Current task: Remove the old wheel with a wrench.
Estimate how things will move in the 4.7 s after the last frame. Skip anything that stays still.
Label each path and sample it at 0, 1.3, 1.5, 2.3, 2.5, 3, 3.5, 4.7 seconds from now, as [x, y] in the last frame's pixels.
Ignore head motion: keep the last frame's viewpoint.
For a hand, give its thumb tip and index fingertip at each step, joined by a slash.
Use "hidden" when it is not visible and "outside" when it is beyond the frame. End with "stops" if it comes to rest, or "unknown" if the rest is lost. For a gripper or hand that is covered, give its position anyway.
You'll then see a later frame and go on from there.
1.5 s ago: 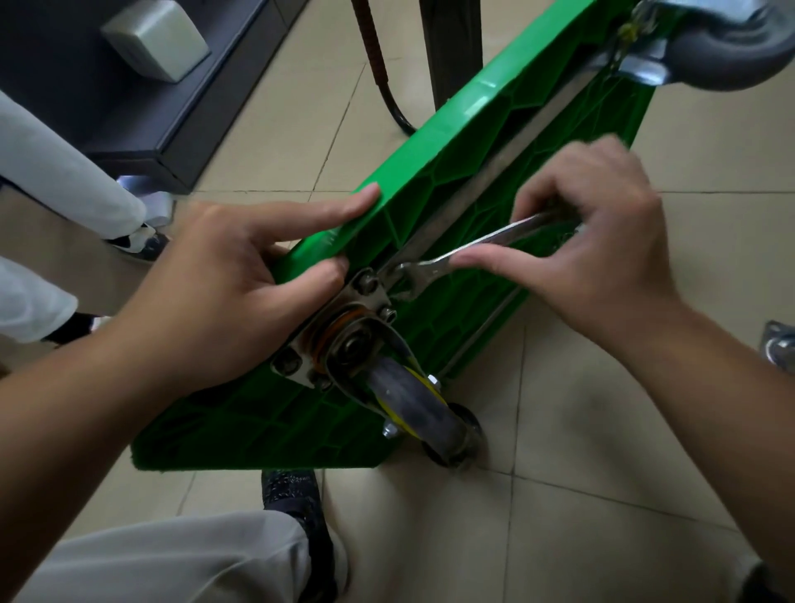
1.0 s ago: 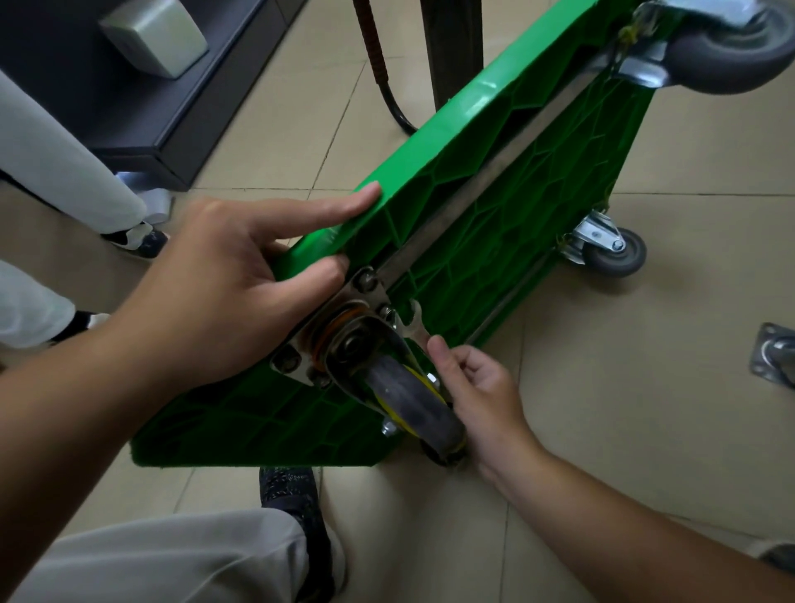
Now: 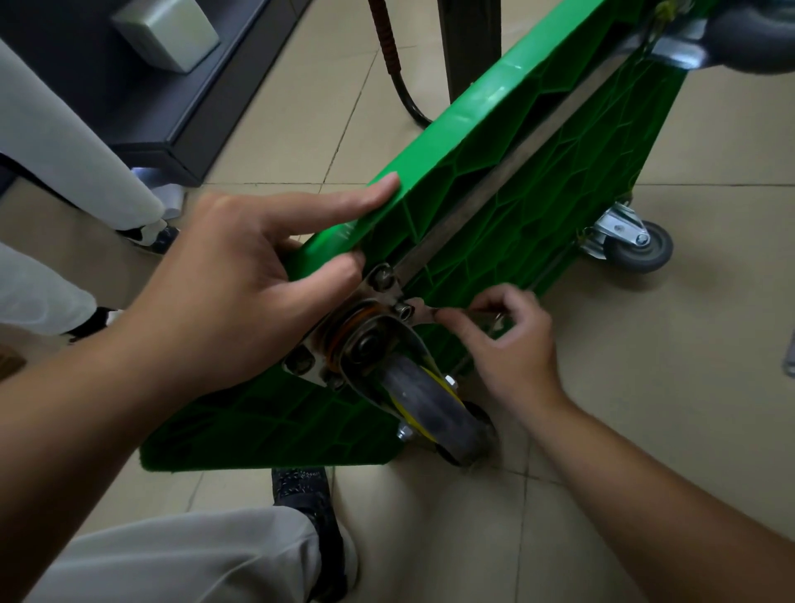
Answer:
silver open-end wrench: [457, 316] [515, 279] [598, 308] outside [748, 470] [701, 474] [721, 484] hidden
left hand: [360, 255]/[393, 176] [356, 266]/[398, 154] [385, 271]/[409, 138] [685, 425]/[714, 349] [663, 440]/[680, 379] [631, 428]/[640, 374] [669, 423]/[685, 367] [339, 321]/[357, 187]
right hand: [444, 312]/[471, 311] [469, 281]/[557, 214] [509, 291]/[624, 242] [794, 451]/outside [750, 487]/[739, 517] [687, 493]/[689, 488] [691, 493]/[712, 505] [422, 293]/[433, 284]

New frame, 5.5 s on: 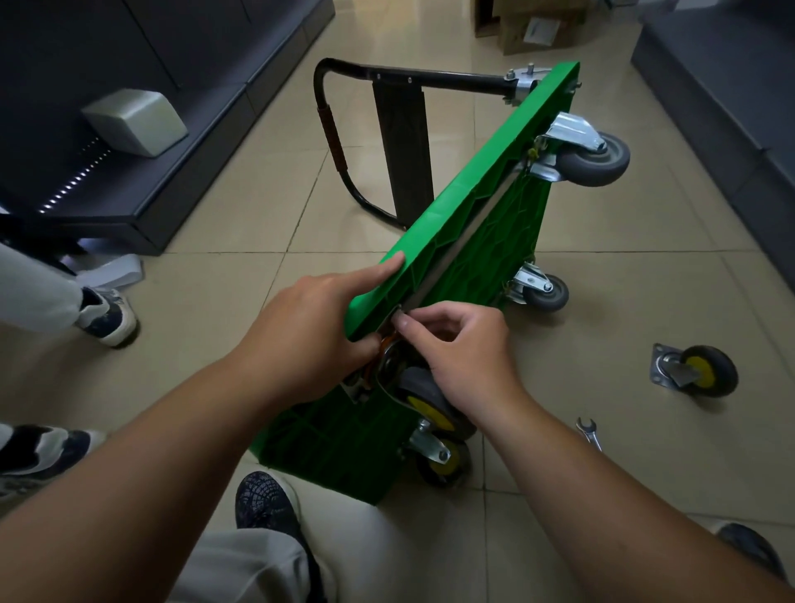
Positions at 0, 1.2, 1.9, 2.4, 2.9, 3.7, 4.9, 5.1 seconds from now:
left hand: [380, 331]/[402, 244] [392, 316]/[403, 239] stops

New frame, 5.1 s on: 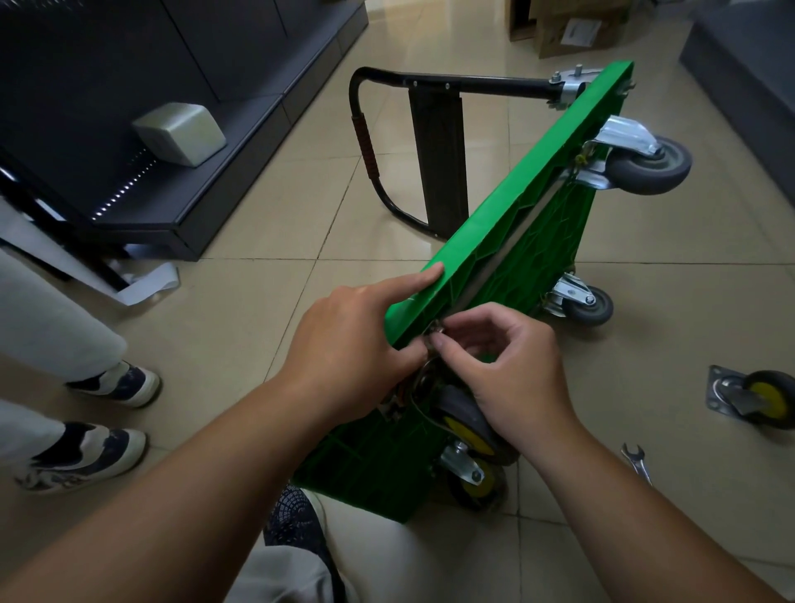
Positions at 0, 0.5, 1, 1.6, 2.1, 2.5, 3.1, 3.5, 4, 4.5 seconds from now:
small steel hex nut: [436, 327] [435, 326] [435, 326] [435, 327] [435, 329] [436, 325] [438, 329] [455, 328] [553, 406] hidden
right hand: [434, 337]/[443, 328] [439, 325]/[449, 327] [435, 335]/[441, 329] [441, 327]/[443, 327] [436, 335]/[442, 334] [435, 334]/[441, 329] [436, 336]/[445, 327] [452, 336]/[460, 326] [546, 411]/[555, 396] [599, 537]/[598, 531]

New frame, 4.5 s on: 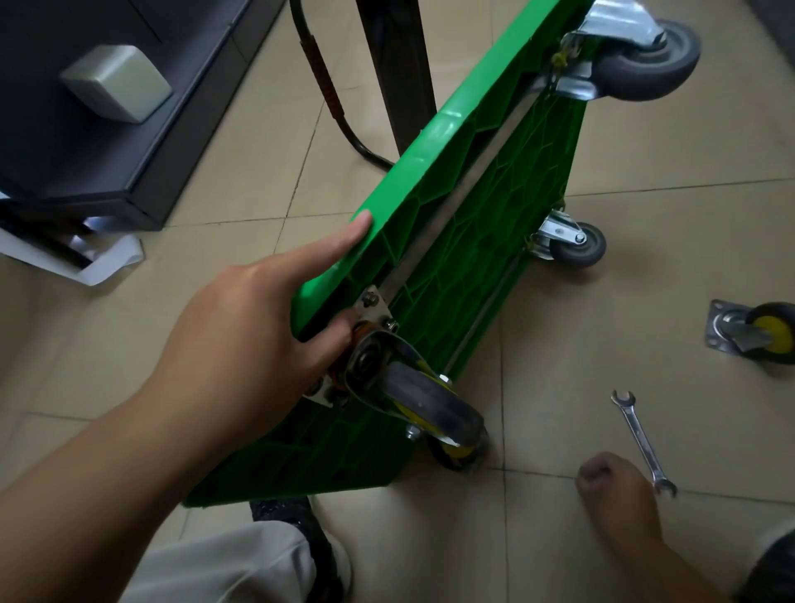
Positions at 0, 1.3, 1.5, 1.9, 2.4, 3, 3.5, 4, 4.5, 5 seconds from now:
left hand: [358, 319]/[375, 206] [354, 328]/[368, 205] [352, 323]/[366, 202] [351, 324]/[367, 208] [360, 324]/[377, 188] [361, 323]/[381, 184] [359, 322]/[380, 180] [362, 320]/[380, 184] [363, 324]/[386, 185] [359, 316]/[366, 291]
right hand: [584, 488]/[582, 483] [390, 314]/[395, 350] [380, 318]/[399, 343] [389, 316]/[396, 340] [384, 335]/[399, 322] [380, 332]/[389, 331] [387, 318]/[394, 346] [387, 340]/[401, 329] [392, 314]/[389, 355] [396, 339]/[405, 332]

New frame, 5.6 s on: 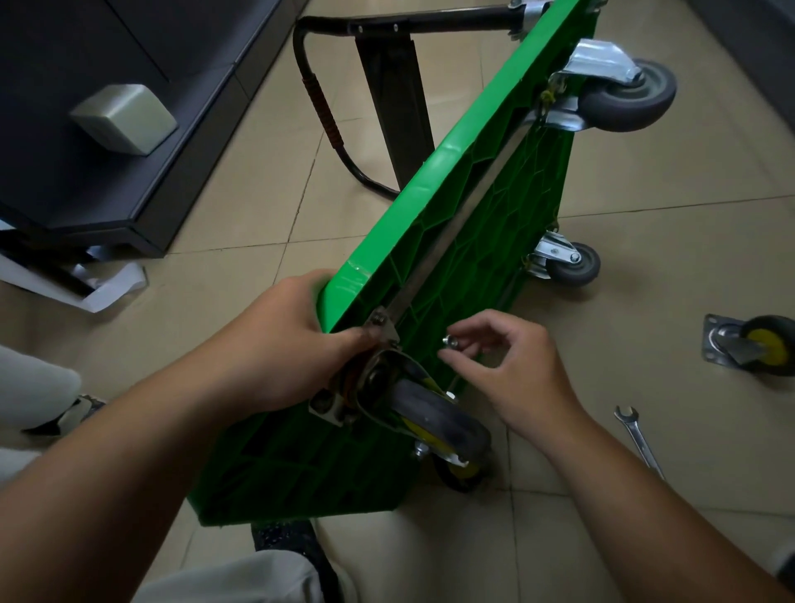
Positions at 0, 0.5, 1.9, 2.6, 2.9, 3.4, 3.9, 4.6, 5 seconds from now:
small steel hex nut: [448, 342] [603, 507] [591, 524] [602, 552] stops
small steel hex nut: [323, 402] [323, 402] [323, 402] [385, 383] [410, 375] [412, 361] [404, 366] [406, 374] [406, 365]
left hand: [381, 324]/[373, 300] [407, 290]/[383, 280] [412, 287]/[422, 169] [373, 335]/[397, 236] [435, 325]/[432, 234] [425, 328]/[436, 228] [414, 328]/[428, 229] stops
right hand: [441, 356]/[449, 338] [596, 519]/[601, 511] [591, 533]/[600, 524] [393, 435]/[398, 449] [401, 394]/[407, 390] [412, 365]/[411, 379] [404, 380]/[404, 365] [407, 382]/[407, 382] [404, 368]/[407, 384]

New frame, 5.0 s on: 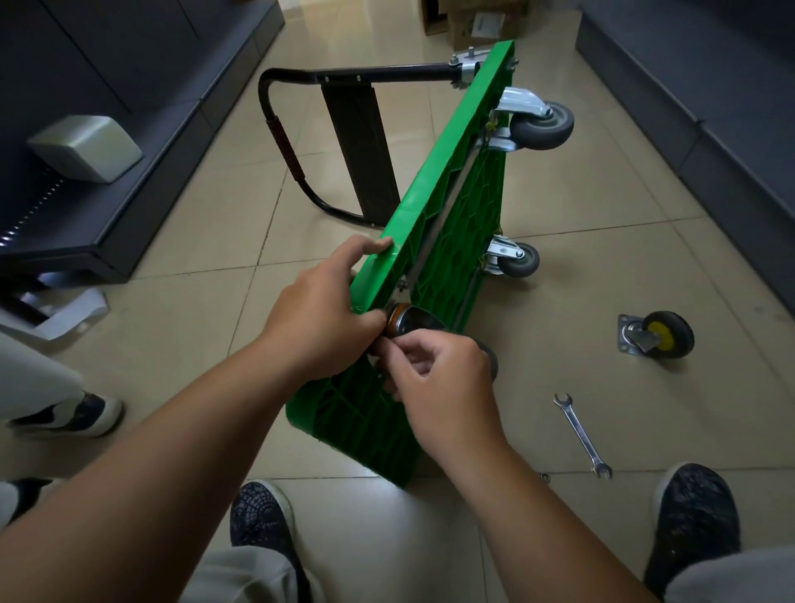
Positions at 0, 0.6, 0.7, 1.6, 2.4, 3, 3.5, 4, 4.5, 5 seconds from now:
right hand: [377, 343]/[379, 356] [377, 354]/[378, 342] [377, 346]/[375, 339] [374, 351]/[376, 348] [374, 341]/[387, 364] [369, 351]/[383, 363] [370, 354]/[377, 354] [373, 346]/[377, 362] [377, 344]/[380, 343] [376, 358]/[379, 342]

